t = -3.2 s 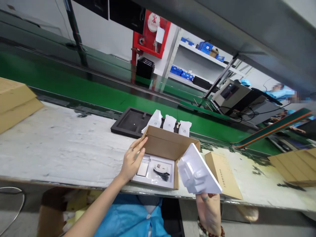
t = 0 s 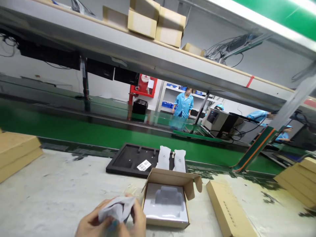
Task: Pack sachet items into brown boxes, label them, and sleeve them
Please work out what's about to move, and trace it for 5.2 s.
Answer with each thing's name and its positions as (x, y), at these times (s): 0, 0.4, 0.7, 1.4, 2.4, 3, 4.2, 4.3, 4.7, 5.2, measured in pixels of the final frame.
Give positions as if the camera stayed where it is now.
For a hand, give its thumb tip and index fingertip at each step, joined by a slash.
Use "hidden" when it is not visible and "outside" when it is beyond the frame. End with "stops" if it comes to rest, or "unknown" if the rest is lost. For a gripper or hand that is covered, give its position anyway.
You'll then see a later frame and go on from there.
brown cardboard box: (168, 197) (168, 197) (168, 197) (169, 190) (169, 194) (170, 206) (169, 204) (175, 199) (172, 182) (172, 185)
white sachet with item: (118, 209) (118, 214) (113, 216) (160, 203) (162, 201) (171, 211) hidden hidden hidden hidden
left hand: (114, 218)/(112, 206) (109, 218)/outside (102, 224)/outside (162, 217)/(154, 199) (163, 217)/(153, 197) (152, 192)/(157, 184) (148, 215)/(153, 188) (149, 201)/(154, 182) (156, 165)/(161, 163) (155, 192)/(160, 176)
right hand: (118, 219)/(128, 198) (125, 217)/(127, 229) (127, 223)/(125, 213) (169, 209)/(161, 198) (164, 192)/(162, 196) (193, 200)/(191, 187) unknown

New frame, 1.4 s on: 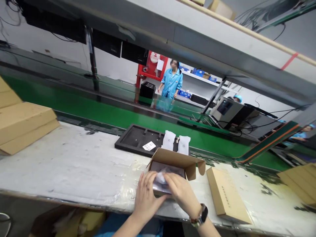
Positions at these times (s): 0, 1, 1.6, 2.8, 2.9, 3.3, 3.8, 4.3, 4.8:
brown cardboard box: (172, 170) (172, 173) (172, 183) (170, 181) (176, 178) (175, 163) (175, 166) (165, 191) (167, 189)
white sachet with item: (162, 179) (163, 177) (172, 187) hidden hidden hidden hidden hidden hidden
left hand: (163, 190)/(157, 175) (163, 190)/(156, 173) (156, 169)/(160, 163) (150, 186)/(156, 166) (152, 175)/(158, 161) (161, 146)/(165, 145) (158, 169)/(164, 157) (162, 185)/(166, 181) (160, 144)/(157, 142)
right hand: (170, 184)/(163, 175) (166, 171)/(164, 173) (194, 181)/(193, 170) unknown

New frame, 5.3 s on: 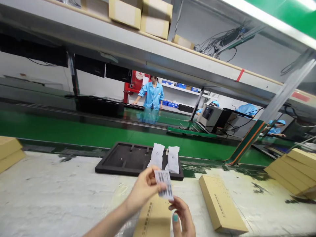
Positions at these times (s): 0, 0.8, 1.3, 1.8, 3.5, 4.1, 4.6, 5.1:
white barcode label: (164, 184) outside (144, 235) outside hidden (187, 176) (160, 216) (161, 216)
left hand: (166, 181)/(161, 176) outside/(151, 203) outside/(152, 203) outside/(152, 223) outside outside/(142, 206) (156, 233)/(140, 208) (151, 234)/(147, 231)
right hand: (177, 213)/(175, 202) (156, 236)/outside unknown

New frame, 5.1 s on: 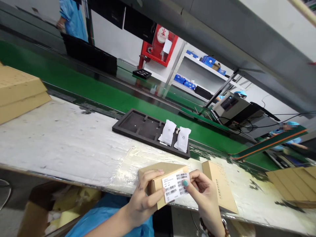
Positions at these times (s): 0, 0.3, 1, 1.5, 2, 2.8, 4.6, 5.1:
left hand: (163, 195)/(164, 194) (165, 196)/(164, 194) (164, 196)/(164, 193) (164, 196)/(164, 192) (162, 194)/(165, 192) (160, 194)/(162, 177) (87, 180)/(91, 163) unknown
right hand: (184, 181)/(186, 183) (184, 181)/(185, 184) (183, 179)/(185, 182) (183, 179)/(184, 183) (181, 180)/(183, 184) (202, 189)/(194, 171) unknown

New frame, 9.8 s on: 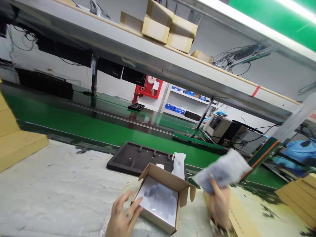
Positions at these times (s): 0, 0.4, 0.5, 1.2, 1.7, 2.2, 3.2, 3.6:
brown cardboard box: (162, 196) (162, 195) (162, 195) (162, 195) (162, 195) (162, 195) (164, 190) (165, 190)
white sachet with item: (222, 171) outside outside (157, 236) (147, 215) (144, 221) (153, 197) (158, 199)
left hand: (138, 212)/(143, 203) outside outside (153, 228)/(148, 233) (135, 215)/(131, 236) (134, 221)/(140, 223) (153, 210)/(144, 191) (154, 210)/(146, 192)
right hand: (209, 178)/(212, 171) outside outside outside (156, 218)/(156, 232) (157, 233)/(148, 232) (161, 204)/(154, 192) (160, 192)/(157, 192)

